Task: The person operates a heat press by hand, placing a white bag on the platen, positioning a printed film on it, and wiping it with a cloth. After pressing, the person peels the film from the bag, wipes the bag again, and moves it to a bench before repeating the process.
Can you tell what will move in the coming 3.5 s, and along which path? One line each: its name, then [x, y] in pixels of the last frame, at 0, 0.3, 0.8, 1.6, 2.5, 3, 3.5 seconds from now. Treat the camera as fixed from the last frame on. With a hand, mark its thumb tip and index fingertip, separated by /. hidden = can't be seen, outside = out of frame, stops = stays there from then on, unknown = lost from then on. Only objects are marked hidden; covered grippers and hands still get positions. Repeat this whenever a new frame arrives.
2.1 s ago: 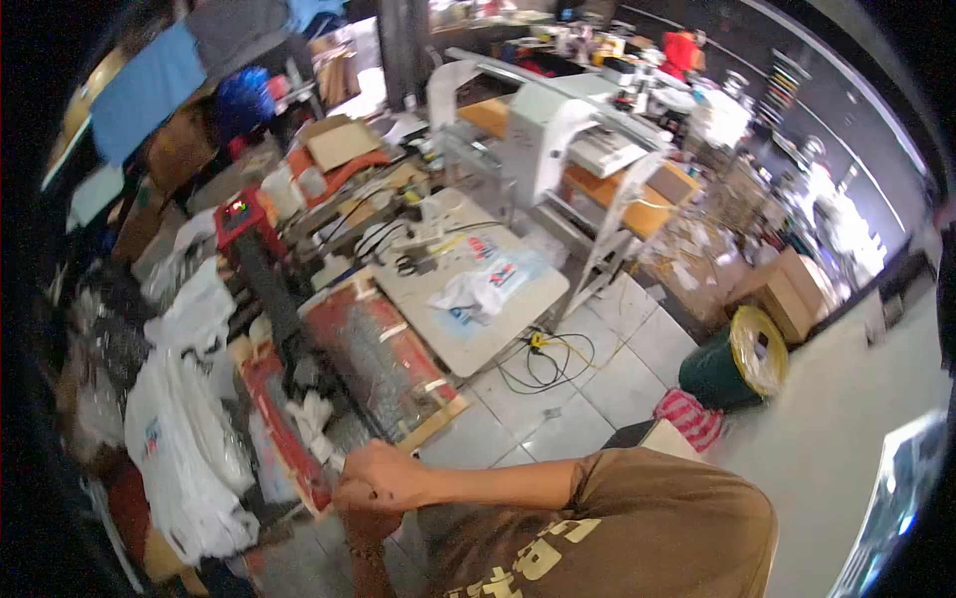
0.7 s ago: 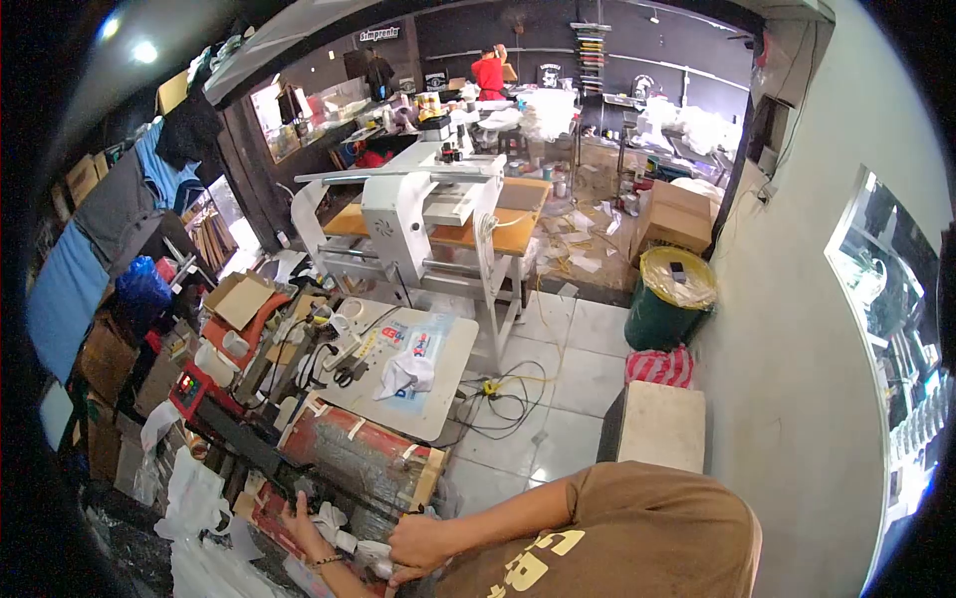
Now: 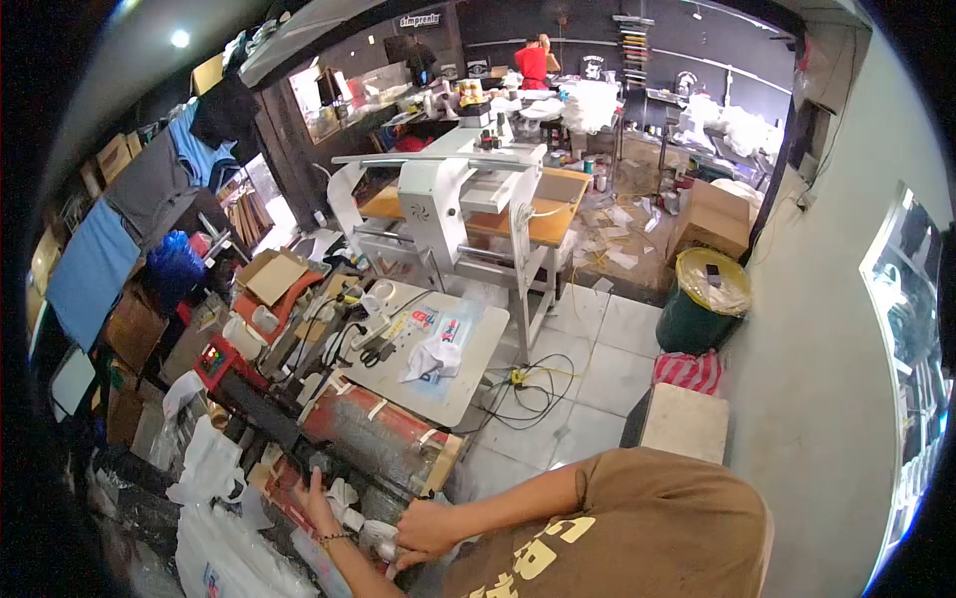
heat press upper platen with handle: [353, 457] [350, 453] [348, 471] [341, 476] stops

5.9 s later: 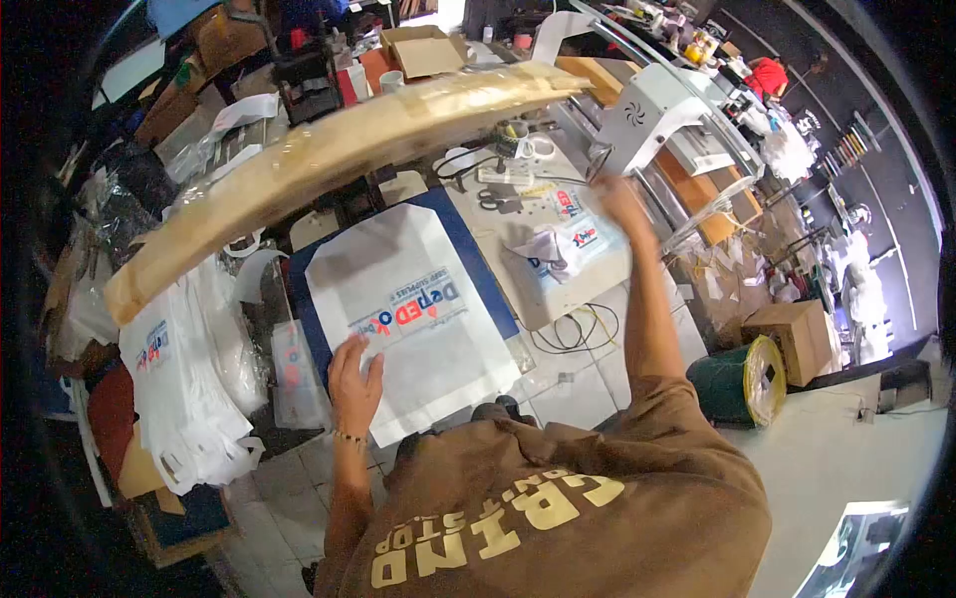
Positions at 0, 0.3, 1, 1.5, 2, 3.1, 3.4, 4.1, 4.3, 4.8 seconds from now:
white wiping cloth: [550, 248] [539, 249] [383, 325] [402, 300] [409, 293] [456, 289] [358, 322] [409, 333] [409, 316] [427, 272]
left hand: [378, 352]/[361, 333] [428, 377]/[424, 368] [378, 339]/[380, 317] [393, 307]/[387, 289] [402, 293]/[405, 282] [443, 297]/[447, 285] [355, 330]/[354, 317] [400, 336]/[410, 322] [408, 320]/[407, 307] [430, 277]/[421, 262]
right hand: [592, 193]/[599, 172] [561, 259]/[548, 227] [465, 338]/[467, 301] [467, 329]/[473, 292] [468, 316]/[473, 286] [469, 317]/[468, 287] [469, 318]/[467, 288] [468, 323]/[467, 287] stops

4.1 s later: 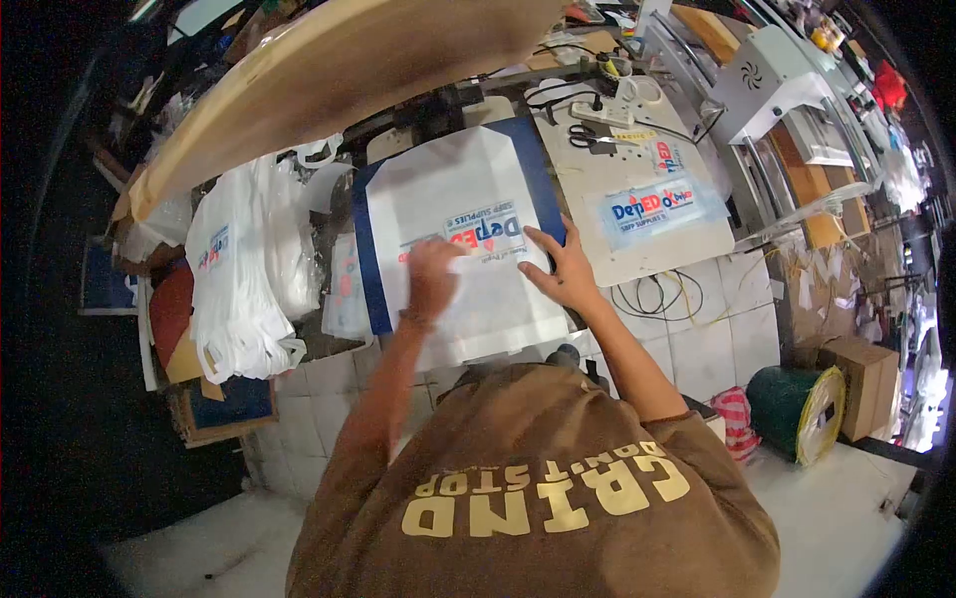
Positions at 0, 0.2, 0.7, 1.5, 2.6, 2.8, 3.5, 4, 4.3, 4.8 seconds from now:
white wiping cloth: [457, 263] [461, 245] [488, 203] [403, 241] [550, 301] [546, 302] [551, 300] [552, 301] [559, 301] [609, 311]
white printed tote bag: [463, 247] [463, 243] [467, 241] [459, 244] [447, 250] [444, 249] [444, 248] [444, 243] [444, 241] [455, 247]
clear transfer film: [466, 239] [466, 239] [466, 239] [466, 239] [453, 242] [450, 241] [461, 246] [461, 258] [483, 279] [416, 401]
left hand: [451, 264]/[464, 251] [463, 248]/[464, 235] [495, 208]/[488, 190] [425, 238]/[407, 229] [397, 244]/[380, 229] [395, 244]/[385, 233] [439, 288]/[438, 290] [460, 311]/[458, 312] [479, 342]/[482, 340] [349, 358]/[350, 353]
right hand: [524, 264]/[531, 225] [523, 264]/[529, 225] [524, 268]/[532, 224] [523, 262]/[530, 223] [539, 299]/[552, 290] [532, 296]/[550, 291] [535, 294]/[558, 299] [539, 294]/[552, 291] [544, 294]/[555, 291] [622, 284]/[613, 281]

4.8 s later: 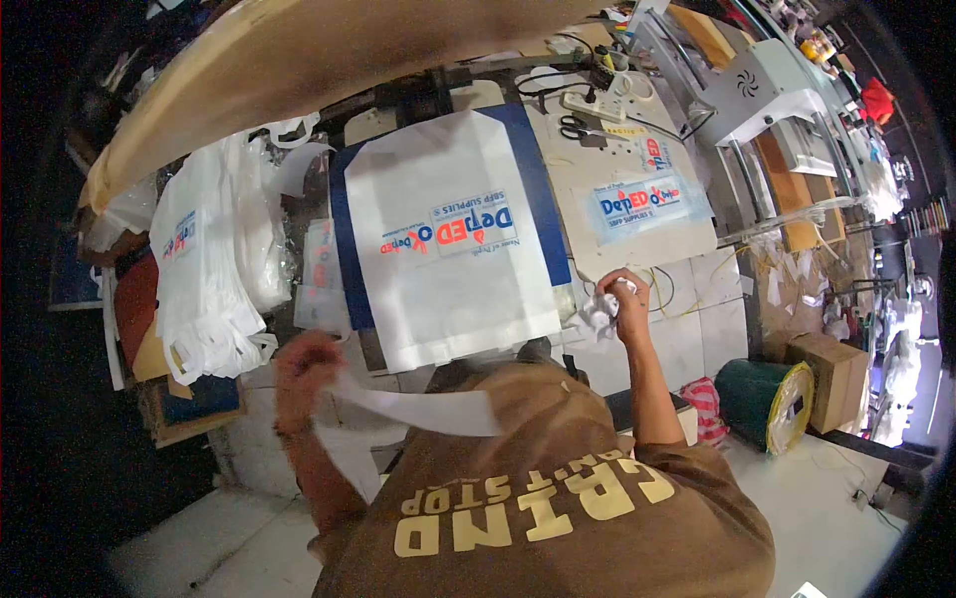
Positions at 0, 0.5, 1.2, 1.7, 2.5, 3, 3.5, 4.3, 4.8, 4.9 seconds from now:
white wiping cloth: [600, 308] [579, 327] [565, 366] [581, 451] [547, 382] [643, 464] [587, 451] [574, 443] [653, 313] [644, 306]
white printed tote bag: [448, 239] [451, 240] [456, 247] [584, 295] [435, 263] [694, 379] [636, 480] [635, 471] hidden hidden
left hand: [334, 361]/[334, 355] [328, 342]/[318, 335] [387, 291]/[376, 290] [508, 274]/[516, 245] [377, 331]/[353, 301] [649, 363]/[678, 343] [645, 434]/[657, 428] [584, 402]/[589, 385] [435, 354]/[428, 337] [327, 320]/[320, 307]
right hand: [614, 281]/[605, 278] [564, 300]/[560, 300] [551, 339]/[562, 329] [594, 427]/[596, 410] [536, 357]/[541, 335] [670, 444]/[667, 435] [608, 463]/[602, 465] [602, 435]/[592, 430] [662, 270]/[660, 280] [639, 267]/[641, 277]

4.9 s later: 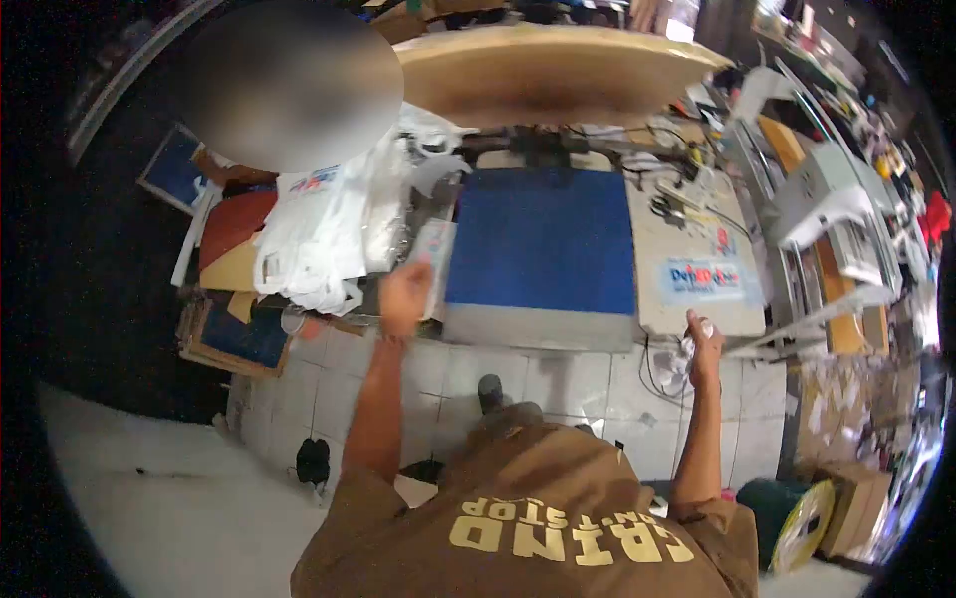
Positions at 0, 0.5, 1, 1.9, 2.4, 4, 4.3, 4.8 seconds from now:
heat press upper platen with handle: [538, 75] [538, 75] [538, 75] [538, 75] [538, 75] hidden [575, 237] [551, 249]
white wiping cloth: [690, 347] [581, 360] [565, 342] [626, 378] [614, 345] hidden [674, 367] [552, 340]
white printed tote bag: [311, 221] [309, 202] [430, 245] [528, 288] [530, 240] hidden [665, 297] hidden
left hand: [432, 275]/[429, 266] [308, 226]/[308, 219] [530, 300]/[535, 292] [469, 271]/[453, 267] [491, 196]/[475, 179] unknown
right hand: [691, 309]/[692, 323] [563, 329]/[581, 341] [569, 276]/[561, 303] [617, 337]/[630, 336] [605, 301]/[615, 311] unknown

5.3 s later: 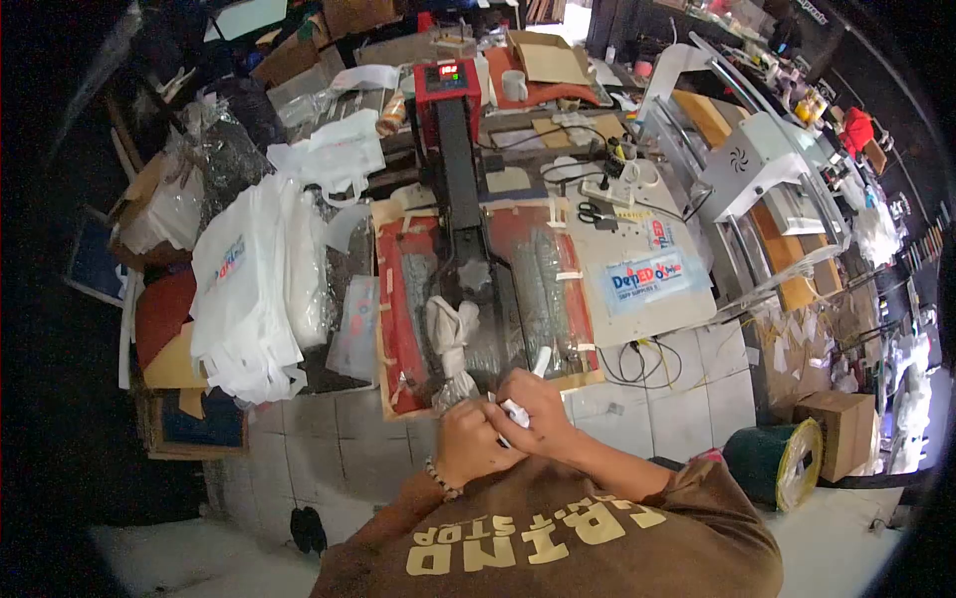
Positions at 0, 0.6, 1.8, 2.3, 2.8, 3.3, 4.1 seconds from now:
left hand: [526, 437]/[505, 422] [466, 317]/[454, 301] [482, 286]/[467, 254] [481, 285]/[464, 253] [482, 285]/[464, 252] [484, 284]/[465, 250] [484, 270]/[459, 238]
right hand: [490, 403]/[503, 401] [472, 449]/[495, 427] [484, 447]/[486, 419] stops

